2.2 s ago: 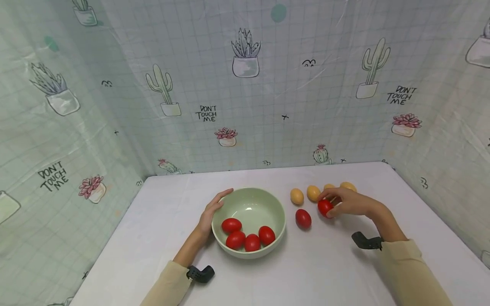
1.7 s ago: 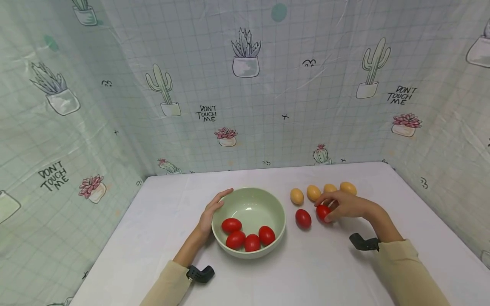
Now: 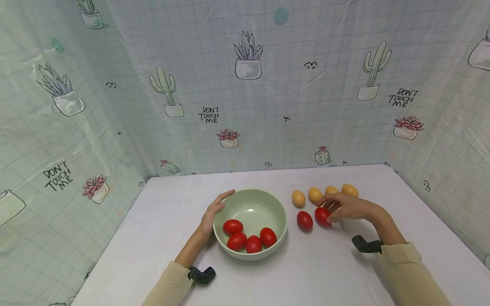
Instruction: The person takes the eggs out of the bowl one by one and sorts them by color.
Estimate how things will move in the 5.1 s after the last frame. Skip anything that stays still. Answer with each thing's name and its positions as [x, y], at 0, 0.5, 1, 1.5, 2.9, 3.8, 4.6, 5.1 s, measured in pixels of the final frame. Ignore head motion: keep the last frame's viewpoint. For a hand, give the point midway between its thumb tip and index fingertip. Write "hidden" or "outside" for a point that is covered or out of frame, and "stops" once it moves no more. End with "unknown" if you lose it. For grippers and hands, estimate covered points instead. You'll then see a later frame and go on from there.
right hand: [322, 216] [321, 216] [322, 213] [325, 204] [295, 198] [246, 194] [228, 221] [230, 226]

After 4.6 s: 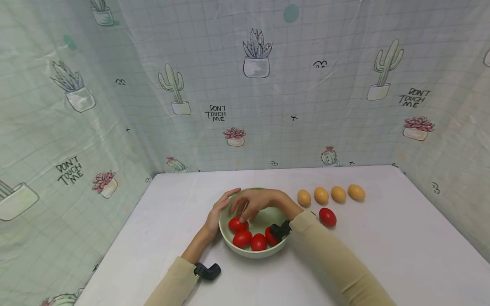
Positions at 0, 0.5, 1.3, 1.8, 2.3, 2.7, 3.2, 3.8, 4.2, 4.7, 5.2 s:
red egg: [238, 224] [239, 224] [242, 217] [245, 210] [249, 202] [259, 194] [279, 191] [314, 188] [334, 193] [344, 201] [347, 208]
right hand: [234, 219] [235, 224] [237, 219] [239, 212] [244, 202] [255, 196] [274, 192] [309, 190] [330, 194] [340, 202] [343, 208]

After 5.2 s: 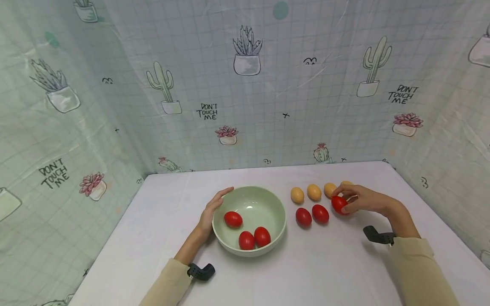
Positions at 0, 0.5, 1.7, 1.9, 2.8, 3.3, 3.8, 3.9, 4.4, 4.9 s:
right hand: [336, 205] [335, 209] [337, 207] [338, 206] [335, 194] [322, 191] [304, 193] [299, 193] [265, 190] [242, 197]

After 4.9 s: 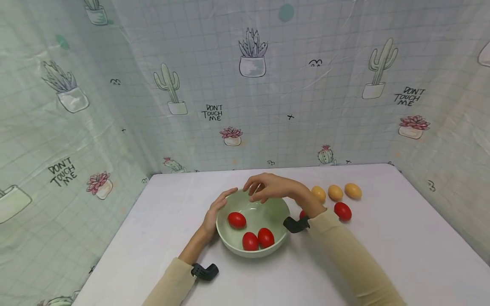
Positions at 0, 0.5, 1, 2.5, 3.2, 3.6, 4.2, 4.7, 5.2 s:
red egg: [237, 220] [237, 220] [236, 223] [239, 218] [247, 207] [254, 202] [277, 200] [303, 198] [327, 198]
right hand: [246, 198] [233, 208] [230, 219] [233, 220] [240, 207] [245, 202] [272, 200] [297, 198] [321, 199]

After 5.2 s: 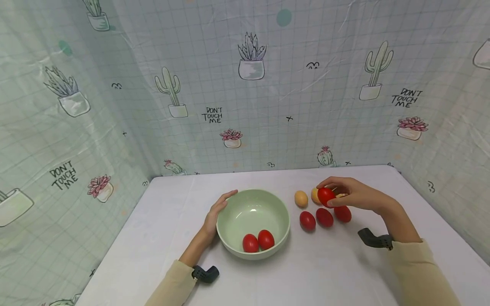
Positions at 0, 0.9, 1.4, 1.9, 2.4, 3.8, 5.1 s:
red egg: [326, 197] [346, 200] [361, 202] [364, 205] stops
right hand: [321, 198] [341, 200] [354, 200] [361, 205] [361, 208] [363, 207] [352, 184]

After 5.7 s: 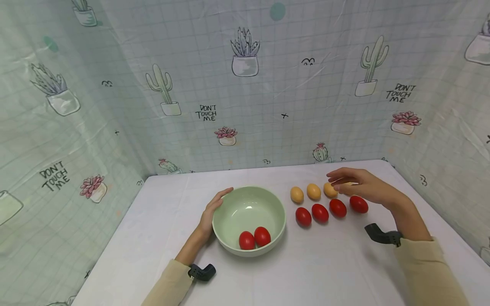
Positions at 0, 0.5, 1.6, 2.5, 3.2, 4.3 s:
right hand: [330, 184] [316, 191] [249, 206] [238, 228] [243, 238] [239, 243]

